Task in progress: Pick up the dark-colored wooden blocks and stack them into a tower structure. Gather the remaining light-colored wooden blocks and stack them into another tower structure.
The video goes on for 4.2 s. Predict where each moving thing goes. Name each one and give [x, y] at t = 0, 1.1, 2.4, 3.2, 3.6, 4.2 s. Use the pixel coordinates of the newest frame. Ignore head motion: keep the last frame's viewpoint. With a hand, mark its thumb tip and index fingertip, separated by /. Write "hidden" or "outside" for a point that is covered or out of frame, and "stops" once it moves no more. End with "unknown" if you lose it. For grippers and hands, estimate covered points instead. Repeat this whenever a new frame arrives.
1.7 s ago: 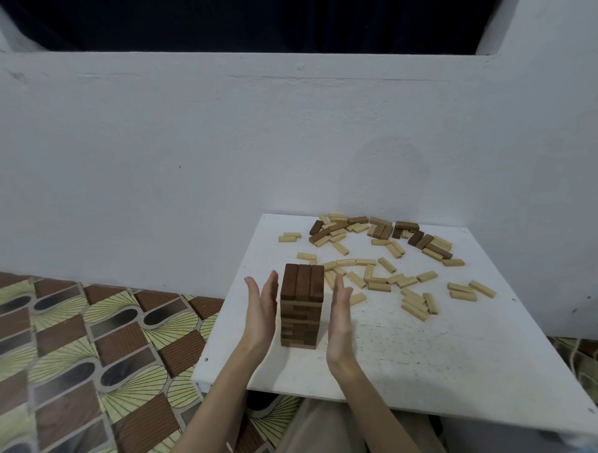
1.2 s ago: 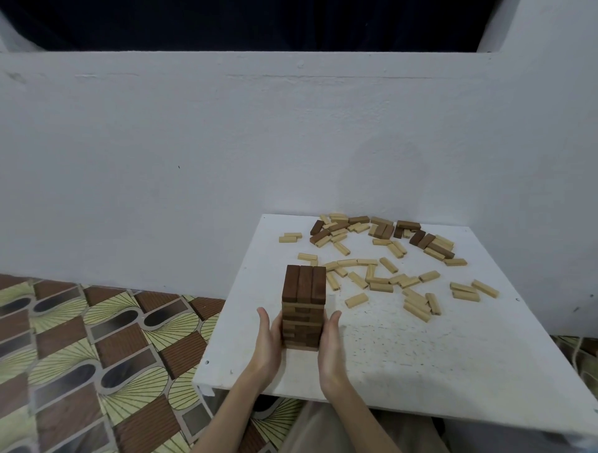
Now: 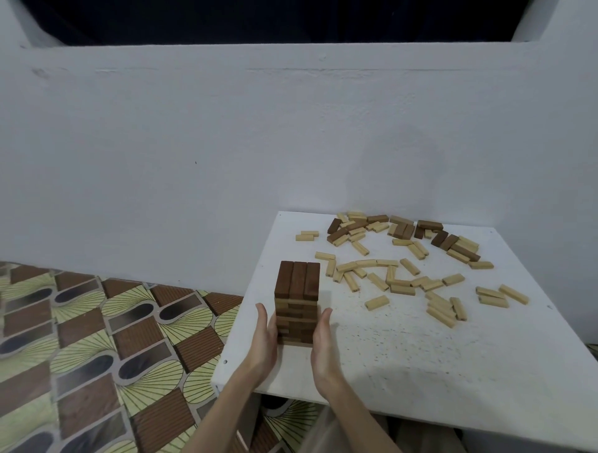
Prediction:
pile of mostly light wooden blocks: [397, 255] [397, 255] [397, 255] [391, 255] [394, 262] [394, 267]
left hand: [265, 306]/[294, 306] [237, 282]/[259, 279] [351, 234]/[348, 233] [378, 224]/[361, 213] [392, 240]/[378, 231] [382, 223]/[378, 212]
right hand: [323, 308]/[305, 298] [341, 284]/[330, 280] [395, 240]/[393, 233] [397, 228]/[401, 220] [402, 240]/[405, 250] [404, 222]/[411, 217]

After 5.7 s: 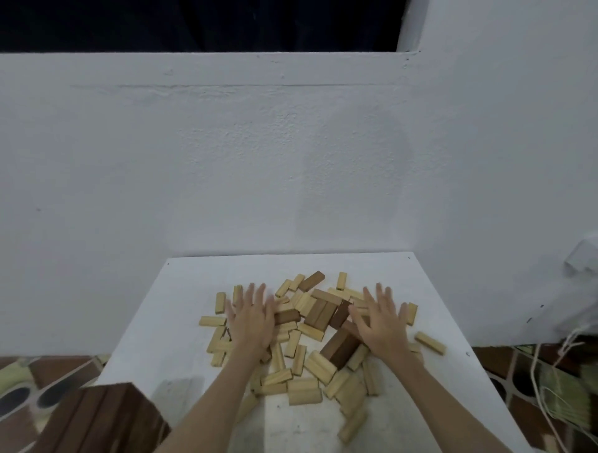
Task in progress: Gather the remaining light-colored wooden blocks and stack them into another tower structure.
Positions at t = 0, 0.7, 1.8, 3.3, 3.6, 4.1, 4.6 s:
dark brown wooden block: [345, 350] [345, 350] [351, 343] [336, 386] [319, 416] [305, 420] [290, 433]
medium brown wooden block: [334, 344] [334, 344] [340, 339] [316, 369] [275, 399] outside outside
left hand: [268, 295]/[261, 281] [319, 385]/[303, 341] [343, 349]/[329, 335] [351, 404]/[324, 386] [289, 411]/[274, 396] outside/[275, 435] outside/[281, 421]
right hand: [351, 305]/[366, 286] [334, 388]/[355, 339] [367, 333]/[363, 323] [343, 379]/[345, 401] [335, 418]/[332, 428] [324, 429]/[324, 428] [315, 434]/[316, 440]

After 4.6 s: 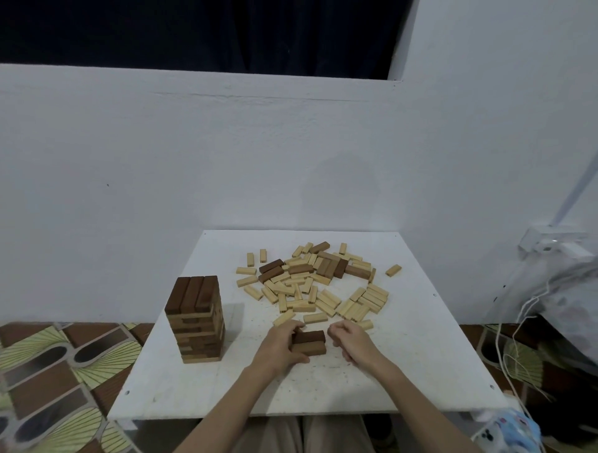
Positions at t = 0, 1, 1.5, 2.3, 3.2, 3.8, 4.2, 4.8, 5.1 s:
dark brown wooden block: [308, 336] [305, 334] [305, 331] [305, 330] [306, 329] [305, 329] [305, 330] [305, 293] [276, 259]
medium brown wooden block: [309, 348] [310, 344] [306, 341] [305, 340] [306, 340] [306, 340] [306, 340] [305, 303] [276, 269]
medium brown wooden block: hidden [317, 356] [307, 352] [306, 352] [306, 351] [307, 351] [307, 351] [306, 315] [276, 281]
left hand: [310, 359]/[304, 322] [309, 367]/[298, 320] [298, 359]/[288, 325] [295, 355]/[284, 330] [294, 351]/[284, 329] [294, 352]/[284, 329] [293, 353]/[282, 330] [291, 318]/[279, 292] [260, 282]/[249, 256]
right hand: [328, 326]/[328, 332] [322, 364]/[324, 326] [317, 362]/[320, 325] [317, 352]/[325, 327] [321, 349]/[326, 327] [323, 349]/[327, 327] [322, 350]/[326, 328] [321, 311]/[329, 287] [294, 277]/[304, 253]

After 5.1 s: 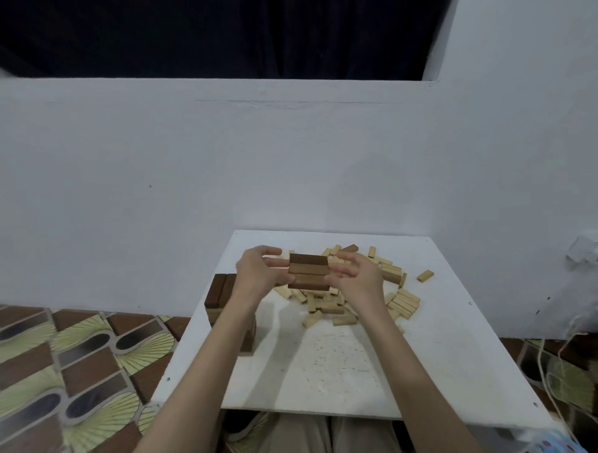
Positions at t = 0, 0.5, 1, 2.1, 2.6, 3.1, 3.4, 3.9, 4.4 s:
dark brown wooden block: [308, 259] [238, 257] [227, 269] stops
medium brown wooden block: [308, 269] [238, 267] [226, 278] [226, 282] stops
medium brown wooden block: [308, 281] [237, 279] [225, 290] [224, 293] stops
left hand: [292, 281]/[282, 255] [220, 278]/[212, 255] [206, 292]/[201, 269] [215, 311]/[223, 239] [216, 312]/[228, 249] [168, 247]/[195, 245] [181, 274]/[208, 270] [187, 274]/[216, 267] [184, 276]/[220, 271]
right hand: [325, 278]/[336, 254] [256, 276]/[266, 251] [242, 286]/[253, 261] [230, 315]/[234, 240] [232, 310]/[233, 242] [243, 250]/[266, 234] [243, 279]/[258, 267] [226, 281]/[252, 261] [230, 283]/[253, 265]

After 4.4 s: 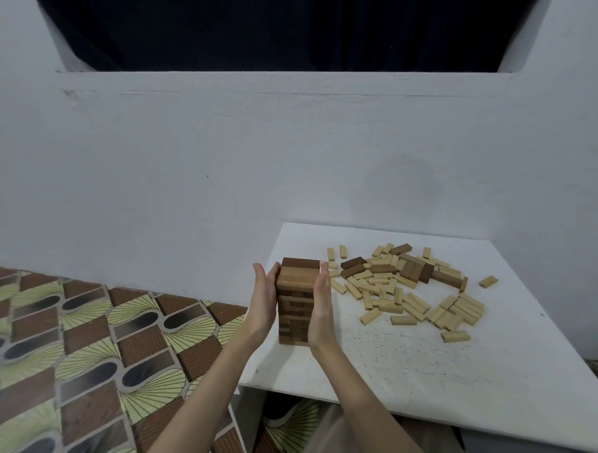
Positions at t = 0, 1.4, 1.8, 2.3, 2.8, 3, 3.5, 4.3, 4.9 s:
left hand: [260, 263]/[288, 261] [262, 275]/[298, 278] [263, 292]/[296, 296] [257, 269]/[278, 270] [259, 265]/[286, 264] [258, 262]/[284, 260] [281, 233]/[284, 225] [366, 265]/[368, 262] [362, 266]/[349, 253]
right hand: [316, 272]/[323, 257] [319, 279]/[308, 273] [323, 298]/[293, 293] [325, 281]/[319, 272] [317, 278]/[322, 262] [315, 274]/[320, 256] [371, 249]/[362, 242] [401, 277]/[395, 274] [399, 272]/[389, 263]

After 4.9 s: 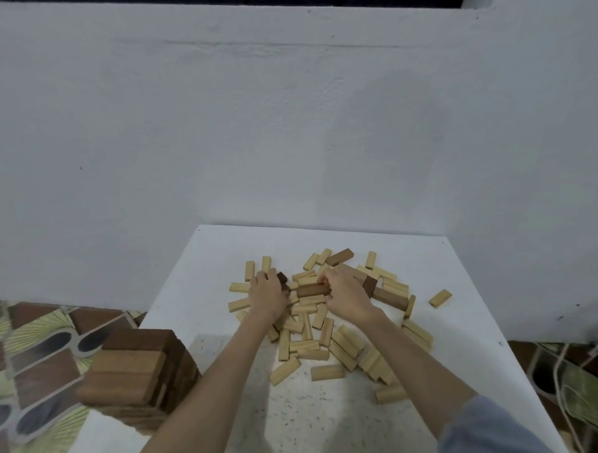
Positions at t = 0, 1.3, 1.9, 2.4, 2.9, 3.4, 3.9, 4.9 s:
dark brown wooden block: [280, 278] [282, 280] [310, 378] [304, 379] [306, 390] [301, 398] [298, 403] [301, 405]
dark brown wooden block: hidden [292, 281] [320, 424] [317, 443] [312, 439] [311, 435] stops
medium brown wooden block: [313, 290] [317, 287] [360, 384] [364, 433] [336, 450] [330, 423] [330, 423] [330, 430]
left hand: [285, 287]/[271, 268] [291, 290]/[279, 281] [329, 425]/[310, 408] [317, 409]/[299, 398] [303, 421]/[299, 392] [300, 436]/[294, 396] outside/[298, 380] outside/[304, 373]
right hand: [331, 293]/[320, 282] [326, 292]/[326, 272] [368, 402]/[353, 375] [358, 425]/[358, 430] [325, 444]/[351, 426] [321, 426]/[344, 397] [327, 426]/[337, 398] outside/[326, 376]

